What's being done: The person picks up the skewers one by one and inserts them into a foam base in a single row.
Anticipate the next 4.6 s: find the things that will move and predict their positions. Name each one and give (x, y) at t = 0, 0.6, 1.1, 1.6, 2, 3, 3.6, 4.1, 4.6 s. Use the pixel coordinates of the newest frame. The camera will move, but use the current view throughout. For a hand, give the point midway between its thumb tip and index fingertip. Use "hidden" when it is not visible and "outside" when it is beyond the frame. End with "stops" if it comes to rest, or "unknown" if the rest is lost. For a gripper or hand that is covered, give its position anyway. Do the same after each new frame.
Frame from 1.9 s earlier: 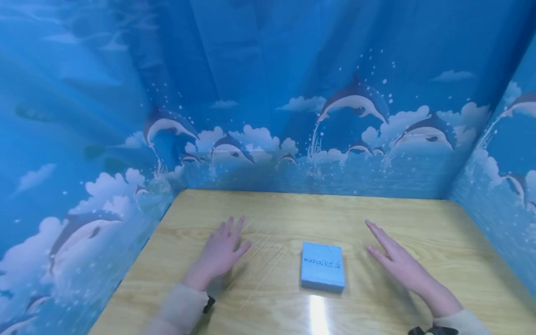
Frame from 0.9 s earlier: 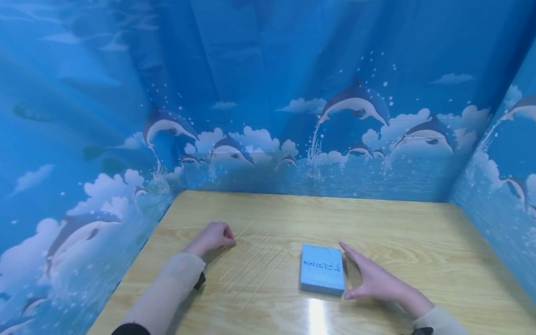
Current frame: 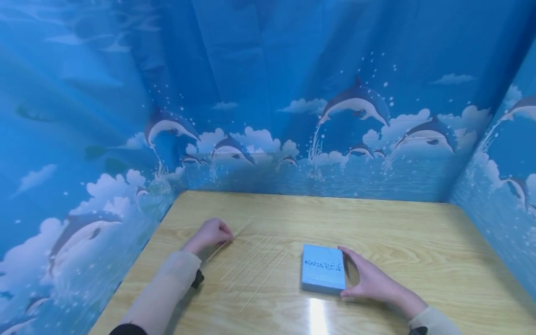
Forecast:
thin bamboo skewer: (228, 242) (241, 227) (263, 204) (312, 216) (336, 234) (347, 237) (343, 239) stops
left hand: (231, 238) (247, 225) (274, 219) (318, 224) (343, 235) (351, 241) (347, 244) (348, 246) (340, 239)

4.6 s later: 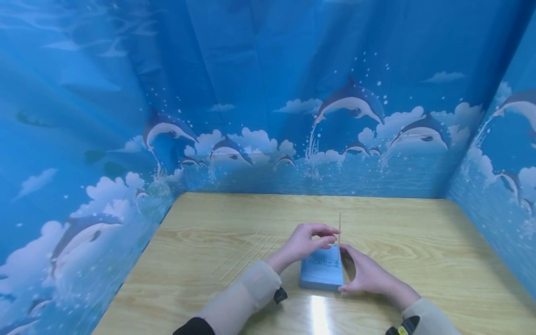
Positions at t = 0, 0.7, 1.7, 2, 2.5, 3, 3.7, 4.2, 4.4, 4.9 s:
thin bamboo skewer: (240, 255) (240, 255) (240, 255) (241, 253) (240, 252) (238, 243) (255, 238) (277, 238) (285, 232) (307, 216)
left hand: (337, 236) (255, 210) (239, 240) (241, 246) (239, 247) (240, 240) (260, 236) (282, 236) (292, 233) (316, 226)

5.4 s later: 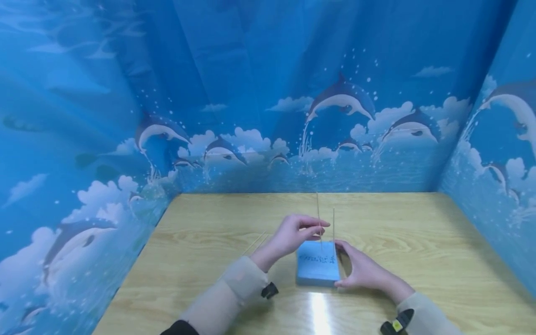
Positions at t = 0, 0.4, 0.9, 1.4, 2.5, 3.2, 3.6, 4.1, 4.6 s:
thin bamboo skewer: (319, 221) (324, 227) (329, 229) (330, 231) stops
left hand: (326, 229) (330, 232) (334, 234) (333, 237) (332, 239) (303, 222) (265, 222) (241, 239) (240, 249)

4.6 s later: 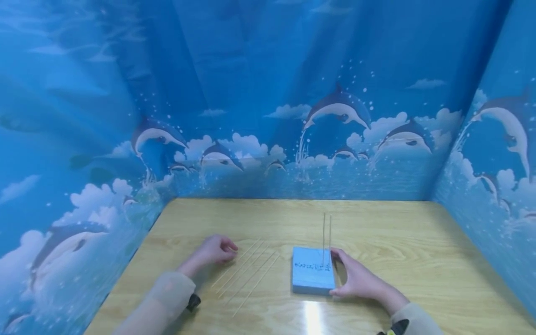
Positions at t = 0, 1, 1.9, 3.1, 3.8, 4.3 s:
thin bamboo skewer: (235, 263) (238, 261) (241, 247) (281, 234) (310, 229) (317, 237)
left hand: (235, 254) (234, 260) (243, 238) (285, 233) (317, 233) (324, 239)

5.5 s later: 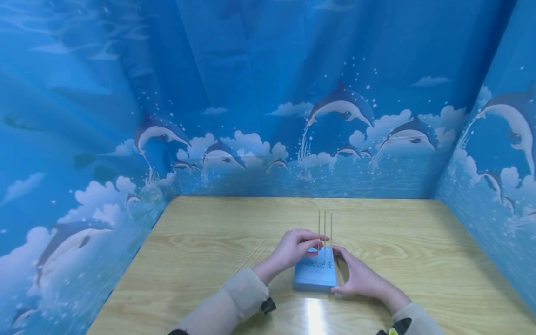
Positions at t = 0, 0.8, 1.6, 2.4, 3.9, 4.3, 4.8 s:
thin bamboo skewer: (243, 269) (243, 269) (243, 269) (243, 268) (256, 244) (271, 240) (287, 234)
left hand: (324, 242) (316, 235) (242, 246) (243, 264) (260, 241) (274, 241) (288, 229)

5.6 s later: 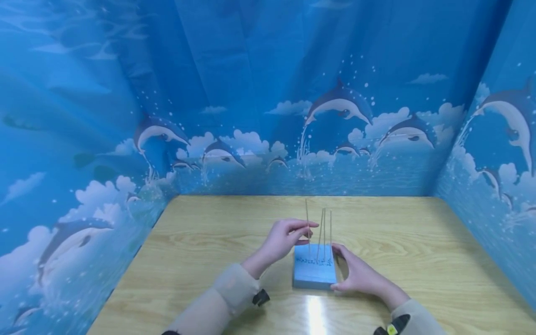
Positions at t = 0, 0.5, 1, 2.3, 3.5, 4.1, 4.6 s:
left hand: (314, 228) (317, 232) (319, 235) (319, 238) (250, 242) (243, 262) (244, 266)

